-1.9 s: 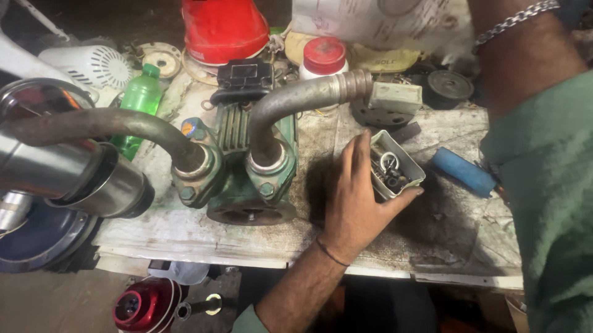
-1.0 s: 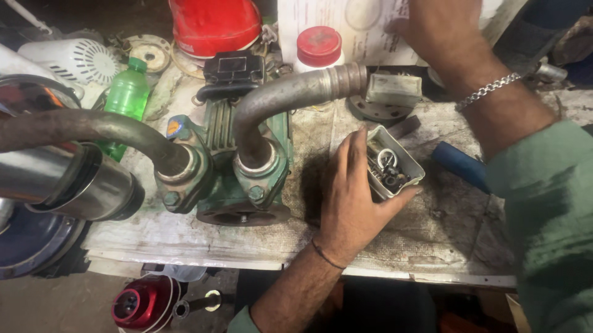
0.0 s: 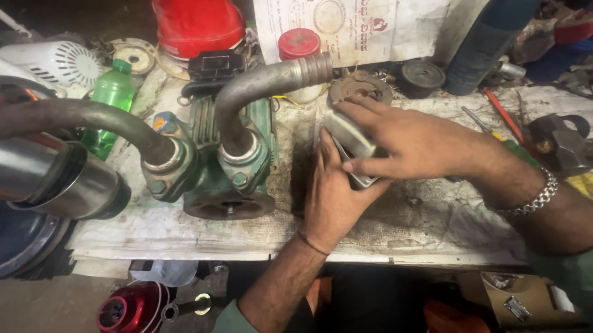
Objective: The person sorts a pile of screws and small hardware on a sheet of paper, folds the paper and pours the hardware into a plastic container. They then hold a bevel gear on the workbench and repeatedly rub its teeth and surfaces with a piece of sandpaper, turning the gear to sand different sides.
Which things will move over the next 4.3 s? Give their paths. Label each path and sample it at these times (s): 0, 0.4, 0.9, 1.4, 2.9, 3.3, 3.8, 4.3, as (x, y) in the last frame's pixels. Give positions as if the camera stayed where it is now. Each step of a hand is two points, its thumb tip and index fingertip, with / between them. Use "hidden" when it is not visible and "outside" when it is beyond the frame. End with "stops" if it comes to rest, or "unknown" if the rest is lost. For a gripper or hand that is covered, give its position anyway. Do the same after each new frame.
small rectangular plastic container: (358, 170) (350, 175) (354, 155) (340, 90) stops
rectangular plastic lid: (351, 135) (353, 162) (376, 131) (337, 43) (345, 51) (345, 51) (345, 51) hidden
blue-backed sandpaper: (426, 154) (426, 154) (426, 154) (426, 154) hidden (511, 137) (495, 129) (419, 185)
metal bevel gear: hidden (482, 152) (482, 152) (482, 152) (482, 152) (481, 147) (475, 140) (355, 214)
left hand: (390, 181)/(323, 127) (389, 186)/(310, 127) (357, 197)/(341, 172) (330, 213)/(323, 211) (340, 224)/(327, 207) (339, 224)/(326, 207) (354, 229)/(333, 201) (370, 250)/(330, 175)
right hand: (346, 170)/(343, 99) (371, 228)/(338, 130) (367, 164)/(367, 98) (326, 72)/(337, 28) (438, 198)/(417, 164) (473, 147)/(509, 140) (467, 145)/(491, 133) (405, 175)/(407, 146)

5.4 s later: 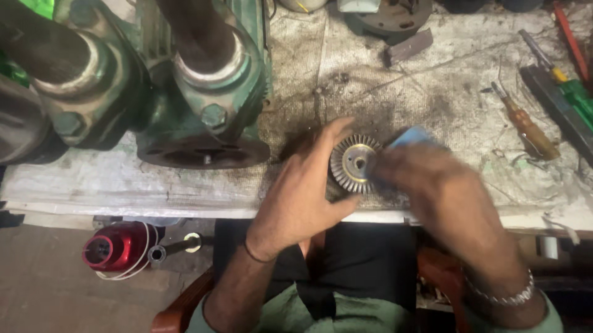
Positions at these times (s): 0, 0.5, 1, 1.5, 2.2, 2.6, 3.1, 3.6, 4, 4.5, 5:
blue-backed sandpaper: (408, 144) (410, 147) (366, 158) (364, 157) (371, 163) (370, 153) (379, 156) (367, 153) (367, 152) (360, 156) (362, 152)
left hand: (362, 197)/(349, 111) (356, 195)/(349, 113) (364, 190)/(337, 125) (362, 188)/(334, 130) (362, 186)/(334, 131) (363, 188)/(337, 132) (362, 188)/(337, 135) (358, 186)/(339, 135) (358, 187)/(342, 131) (357, 189)/(333, 118) (357, 190)/(333, 114)
right hand: (407, 182)/(370, 171) (392, 188)/(370, 171) (374, 184)/(349, 168) (372, 182)/(352, 160) (382, 179)/(360, 160) (396, 169)/(357, 151) (397, 175)/(373, 153) (382, 173)/(351, 160) (384, 166)/(351, 156) (368, 176)/(357, 149) (362, 174)/(352, 152)

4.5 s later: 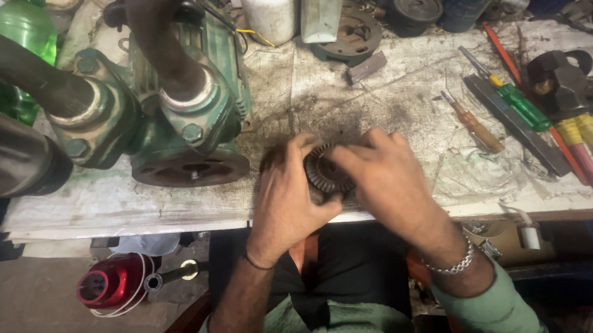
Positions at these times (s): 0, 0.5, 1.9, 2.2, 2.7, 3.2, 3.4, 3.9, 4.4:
blue-backed sandpaper: (335, 165) (337, 162) (330, 161) (335, 158) (332, 161) (344, 165) (426, 115) (394, 138) (333, 163)
metal bevel gear: (329, 167) (328, 168) (328, 168) (332, 165) (332, 171) (329, 166) (335, 168) (322, 162) (320, 147)
left hand: (339, 196)/(309, 134) (339, 198)/(308, 130) (336, 197)/(307, 127) (333, 195)/(308, 129) (330, 196)/(314, 129) (332, 198)/(301, 136) (342, 201)/(309, 139) (322, 199)/(283, 133) (287, 149)/(319, 117)
right hand: (348, 184)/(334, 160) (342, 182)/(330, 162) (342, 186)/(322, 151) (351, 180)/(327, 137) (356, 174)/(327, 142) (358, 192)/(339, 165) (415, 123)/(414, 110) (407, 122)/(409, 92) (339, 186)/(324, 170)

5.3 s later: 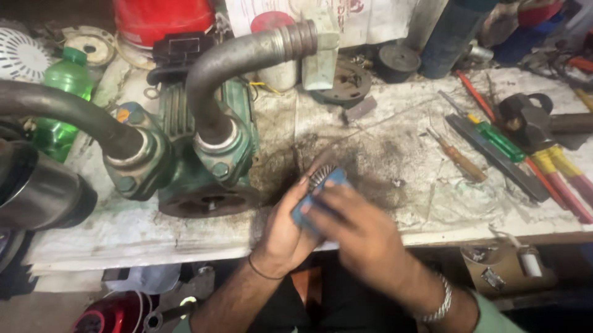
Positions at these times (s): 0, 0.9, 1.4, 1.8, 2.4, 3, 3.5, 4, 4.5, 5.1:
blue-backed sandpaper: (318, 199) (308, 209) (329, 185) (354, 171) (336, 193) (354, 167) (331, 191) hidden hidden hidden
metal bevel gear: (324, 182) (324, 184) (321, 180) (322, 199) (326, 187) (323, 198) (324, 183) (323, 192) stops
round black tin: (397, 62) (397, 62) (397, 62) (397, 62) (397, 62) (397, 62) (397, 62) (399, 60) (414, 53) (365, 184)
left hand: (303, 180)/(331, 155) (300, 180)/(329, 155) (298, 178)/(329, 156) (302, 178)/(334, 166) (302, 174)/(336, 157) (303, 173)/(334, 171) (299, 177)/(330, 161) (293, 169)/(331, 147) (296, 170)/(327, 144) (333, 220)/(306, 152)
right hand: (343, 215)/(322, 192) (335, 224)/(311, 203) (337, 212)/(320, 189) (336, 204)/(323, 181) (332, 222)/(314, 201) (341, 207)/(323, 181) (333, 228)/(311, 204) (395, 76)/(417, 61) (399, 78)/(428, 31) (366, 215)/(384, 153)

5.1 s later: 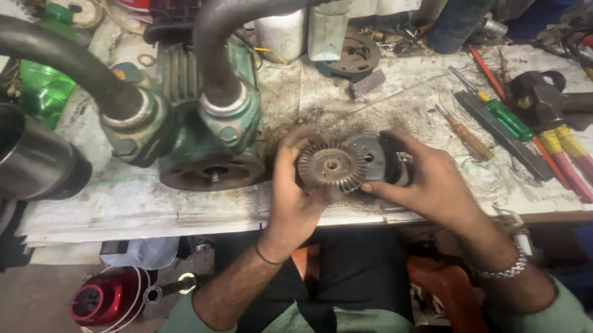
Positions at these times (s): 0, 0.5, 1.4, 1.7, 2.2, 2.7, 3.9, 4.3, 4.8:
blue-backed sandpaper: hidden hidden (419, 134) (434, 118) (385, 139) (388, 133) (384, 144) (393, 160) (417, 130)
metal bevel gear: (331, 166) (364, 160) (363, 151) (370, 160) (363, 161) stops
round black tin: (372, 159) (392, 172) stops
left hand: (339, 195)/(311, 126) (398, 192)/(362, 117) (360, 179)/(356, 110) (376, 192)/(365, 123) (379, 192)/(347, 114) (375, 193)/(339, 120) (376, 193)/(334, 124) stops
right hand: (369, 193)/(389, 131) (407, 211)/(426, 164) (432, 162)/(460, 151) (432, 163)/(434, 129) (390, 193)/(381, 156) (394, 189)/(380, 146) (398, 201)/(380, 160) (397, 202)/(372, 158) (453, 173)/(430, 134)

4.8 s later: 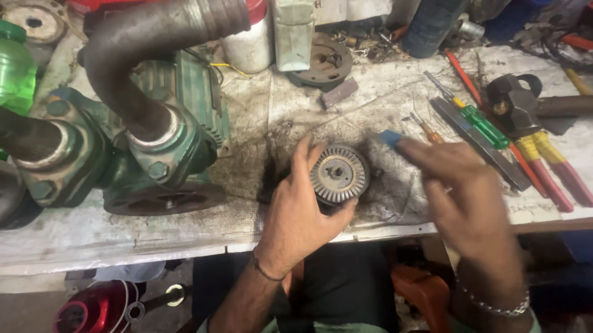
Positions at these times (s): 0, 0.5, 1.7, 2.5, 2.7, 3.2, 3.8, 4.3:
blue-backed sandpaper: (392, 139) (356, 157) (355, 151) (370, 168) (357, 151) (359, 153) (369, 167) (370, 165)
left hand: (352, 201)/(306, 131) (348, 202)/(318, 143) (356, 205)/(320, 143) (353, 200)/(318, 143) (350, 204)/(315, 146) (347, 202)/(320, 146) stops
right hand: (429, 183)/(405, 143) (371, 212)/(359, 167) (372, 204)/(351, 163) (381, 204)/(366, 174) (371, 194)/(356, 162) (370, 202)/(357, 164) stops

